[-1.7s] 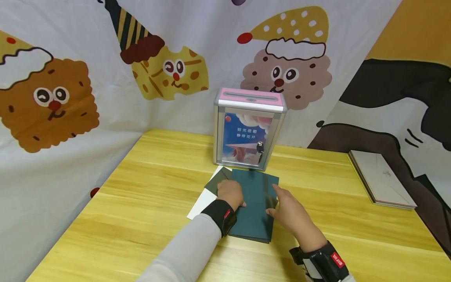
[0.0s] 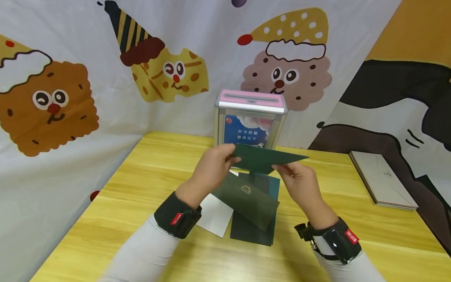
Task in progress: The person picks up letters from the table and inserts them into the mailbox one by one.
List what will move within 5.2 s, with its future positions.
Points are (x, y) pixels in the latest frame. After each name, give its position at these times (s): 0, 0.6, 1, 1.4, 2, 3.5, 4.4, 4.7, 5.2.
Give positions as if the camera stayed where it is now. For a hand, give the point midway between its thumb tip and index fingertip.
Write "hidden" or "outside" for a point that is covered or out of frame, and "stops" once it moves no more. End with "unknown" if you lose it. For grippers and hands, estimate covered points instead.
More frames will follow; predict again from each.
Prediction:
teal envelope with silver emblem: (262, 159) (266, 97) (260, 90) (258, 83) (258, 84) (253, 92) (253, 95) stops
left hand: (237, 161) (236, 93) (239, 87) (241, 80) (243, 80) (240, 92) (235, 101) (233, 106) (235, 107)
right hand: (277, 166) (281, 90) (277, 83) (276, 78) (276, 80) (277, 85) (272, 91) (271, 94) (270, 96)

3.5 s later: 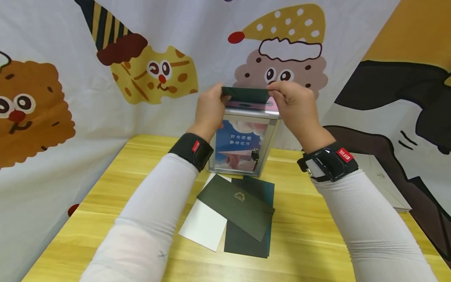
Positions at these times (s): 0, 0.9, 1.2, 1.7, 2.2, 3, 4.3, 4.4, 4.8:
left hand: (232, 95) (226, 104) (225, 109) (227, 110) (224, 96) (230, 207) (231, 205) (232, 203) (229, 209)
right hand: (273, 88) (266, 93) (265, 97) (264, 99) (272, 104) (275, 193) (280, 199) (281, 198) (273, 197)

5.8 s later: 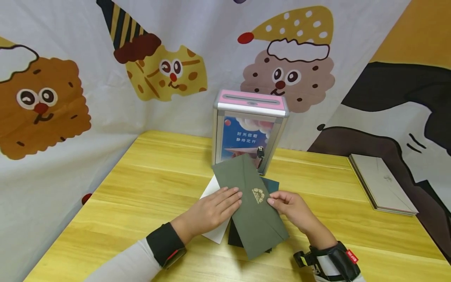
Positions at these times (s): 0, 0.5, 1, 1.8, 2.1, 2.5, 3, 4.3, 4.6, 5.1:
olive green envelope with gold emblem: (249, 204) (267, 191) (267, 170) (271, 135) (277, 124) (268, 108) (266, 99) (259, 90) stops
left hand: (238, 206) (237, 192) (247, 189) (245, 130) (241, 109) (241, 97) (239, 93) (243, 93) (243, 94) (243, 88)
right hand: (270, 202) (291, 194) (289, 183) (283, 138) (289, 116) (284, 97) (283, 90) (277, 95) (285, 88) (285, 88)

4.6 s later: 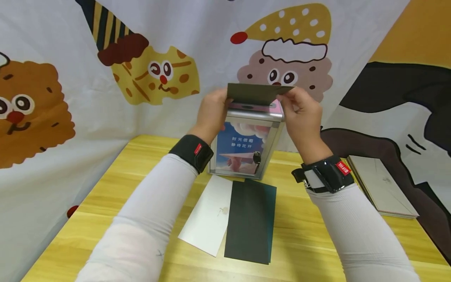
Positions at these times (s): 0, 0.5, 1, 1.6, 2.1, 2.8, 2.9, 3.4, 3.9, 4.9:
left hand: (237, 97) (237, 91) (238, 89) (238, 94) (237, 100) (235, 100) (233, 103) (206, 171) (207, 209) (208, 216)
right hand: (282, 91) (282, 91) (277, 97) (274, 94) (272, 101) (272, 103) (276, 105) (286, 170) (273, 212) (271, 215)

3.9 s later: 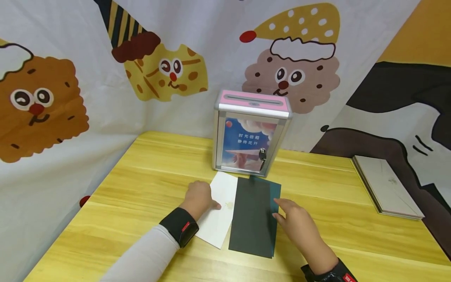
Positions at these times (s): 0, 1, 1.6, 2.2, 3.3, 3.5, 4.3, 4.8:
white envelope with gold emblem: (217, 210) (217, 210) (214, 210) (205, 209) (266, 167) (275, 156) (271, 110) (267, 97)
left hand: (213, 204) (214, 210) (204, 209) (191, 206) (239, 169) (246, 152) (245, 98) (244, 96)
right hand: (278, 208) (276, 211) (276, 211) (272, 212) (279, 175) (287, 158) (286, 99) (281, 95)

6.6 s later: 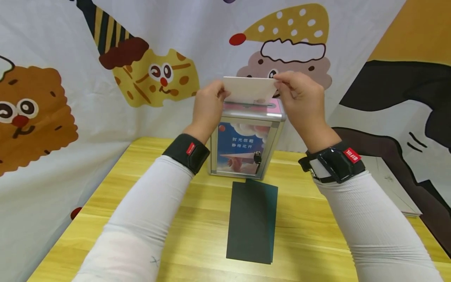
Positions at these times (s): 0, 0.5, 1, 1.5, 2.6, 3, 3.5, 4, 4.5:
white envelope with gold emblem: (249, 90) (249, 95) (250, 99) (249, 101) hidden hidden hidden hidden hidden
black envelope: (249, 221) (249, 221) (249, 221) (249, 221) (249, 221) (249, 221) (248, 222) (248, 221) (238, 224)
plain teal envelope: (272, 212) (272, 212) (272, 212) (272, 212) (272, 212) (272, 212) (272, 212) (272, 212) (262, 218)
left hand: (231, 91) (234, 84) (237, 91) (229, 111) (232, 110) (234, 181) (241, 209) (241, 214) (233, 216)
right hand: (279, 76) (274, 87) (273, 93) (270, 98) (281, 108) (290, 163) (285, 200) (283, 204) (285, 204)

